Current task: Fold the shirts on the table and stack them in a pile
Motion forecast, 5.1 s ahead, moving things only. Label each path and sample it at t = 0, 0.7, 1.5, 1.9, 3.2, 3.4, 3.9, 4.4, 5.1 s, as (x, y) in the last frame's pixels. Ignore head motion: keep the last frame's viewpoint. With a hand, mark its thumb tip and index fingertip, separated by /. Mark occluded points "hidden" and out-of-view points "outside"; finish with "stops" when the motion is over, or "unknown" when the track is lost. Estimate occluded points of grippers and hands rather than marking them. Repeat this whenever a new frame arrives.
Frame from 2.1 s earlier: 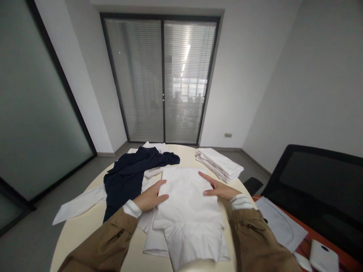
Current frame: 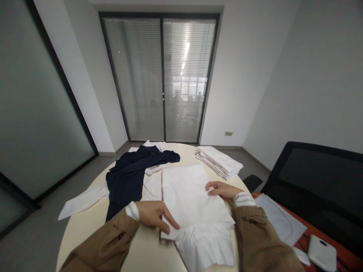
white short-sleeved shirt: (191, 202) (190, 205) (189, 210) (190, 218) (184, 210) (184, 211) (183, 210) (185, 206) (187, 205)
left hand: (172, 232)/(180, 224) (167, 176)/(165, 172) (166, 172)/(165, 165) (172, 176)/(171, 170) (167, 169)/(168, 166) (167, 171)/(168, 167) (165, 166)/(164, 165) unknown
right hand: (208, 194)/(207, 190) (206, 179)/(209, 180) (204, 175)/(205, 170) (201, 178)/(198, 175) (199, 174)/(200, 181) (200, 175)/(196, 178) (202, 170)/(197, 175) (202, 167)/(199, 170) (201, 168)/(197, 168)

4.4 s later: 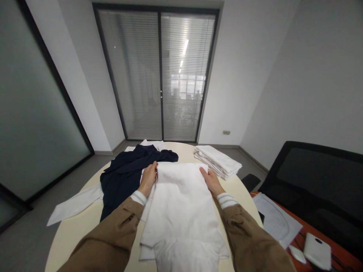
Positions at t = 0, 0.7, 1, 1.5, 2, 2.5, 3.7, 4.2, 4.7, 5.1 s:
white short-sleeved shirt: (182, 209) (185, 207) (186, 201) (187, 205) (187, 206) (188, 200) (179, 193) stops
right hand: (200, 168)/(197, 170) (199, 169)/(195, 169) (200, 168)/(198, 165) (202, 172)/(208, 180) (200, 177)/(206, 184) (201, 169)/(203, 173) (199, 199)/(199, 175) (198, 209)/(193, 195) (202, 208)/(194, 195) (202, 208)/(198, 196)

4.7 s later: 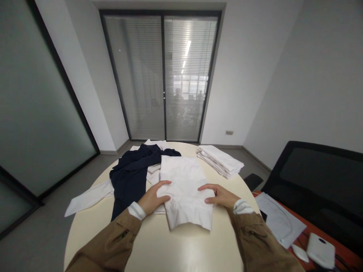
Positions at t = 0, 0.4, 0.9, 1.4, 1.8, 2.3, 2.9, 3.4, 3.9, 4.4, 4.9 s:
white short-sleeved shirt: (185, 187) (185, 187) (185, 182) (185, 180) (185, 180) (184, 181) (183, 182) (182, 182) (184, 188) (184, 197) (184, 200)
left hand: (170, 197)/(171, 184) (176, 204)/(175, 188) (173, 191)/(167, 176) (171, 191)/(168, 177) (166, 197)/(170, 192) (173, 201)/(175, 203) (173, 212)/(175, 210) (173, 213)/(175, 211) (181, 195)/(182, 182) (187, 211)/(189, 193) (180, 179)/(181, 170)
right hand: (206, 202)/(199, 191) (206, 202)/(202, 192) (205, 197)/(201, 183) (204, 189)/(205, 184) (204, 198)/(208, 196) (205, 203)/(204, 195) (210, 213)/(209, 200) (179, 193)/(175, 181) (177, 209)/(177, 189) (182, 176)/(185, 165) (181, 181)/(183, 169)

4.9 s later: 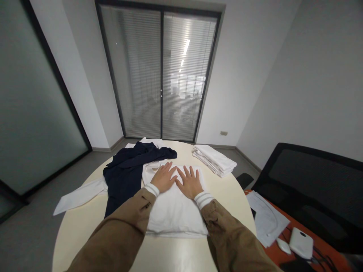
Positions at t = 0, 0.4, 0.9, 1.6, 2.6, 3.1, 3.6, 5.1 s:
white short-sleeved shirt: (178, 198) (178, 199) (177, 197) (182, 189) (184, 180) (186, 183) (186, 185) (183, 187)
left hand: (175, 178)/(176, 169) (170, 176)/(167, 167) (166, 169)/(159, 159) (169, 169)/(168, 162) (169, 172)/(168, 168) (168, 169)/(169, 165) (168, 170)/(167, 166) (180, 181)/(178, 172)
right hand: (176, 180)/(178, 168) (182, 173)/(190, 167) (189, 172)/(199, 166) (196, 171)/(195, 165) (197, 178)/(195, 168) (202, 173)/(199, 172) (201, 171)/(202, 170) (183, 176)/(184, 170)

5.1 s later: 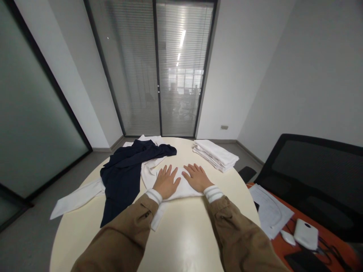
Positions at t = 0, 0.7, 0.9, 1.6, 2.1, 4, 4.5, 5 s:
white short-sleeved shirt: (183, 184) (183, 183) (183, 182) (184, 182) (188, 173) (212, 146) stops
left hand: (179, 178)/(177, 169) (186, 188)/(182, 171) (186, 186)/(181, 170) (171, 172)/(165, 166) (171, 166)/(168, 162) (170, 166)/(170, 166) (170, 168)/(171, 166) (171, 170)/(171, 167)
right hand: (182, 173)/(183, 167) (184, 172)/(186, 166) (188, 170)/(191, 165) (198, 166)/(199, 162) (208, 158)/(212, 154) (225, 143)/(234, 143) unknown

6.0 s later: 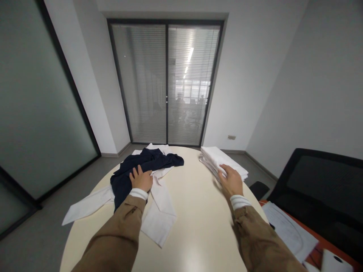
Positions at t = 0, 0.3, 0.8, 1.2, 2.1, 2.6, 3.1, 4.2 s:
navy blue shirt: (138, 171) (140, 167) (150, 172) (164, 185) (175, 192) (176, 194) (177, 192) (177, 188)
left hand: (152, 176)/(152, 171) (146, 174)/(142, 167) (163, 164)/(165, 161) (193, 206)/(190, 200) (143, 178)/(143, 178) (167, 177)/(166, 160) (151, 169)/(141, 159) (164, 171)/(159, 162)
right hand: (220, 171)/(220, 166) (220, 171)/(221, 165) (192, 180)/(194, 166) (193, 182)/(188, 178) (203, 176)/(203, 170) (192, 185)/(193, 178) (200, 177)/(206, 165) (201, 179)/(210, 163)

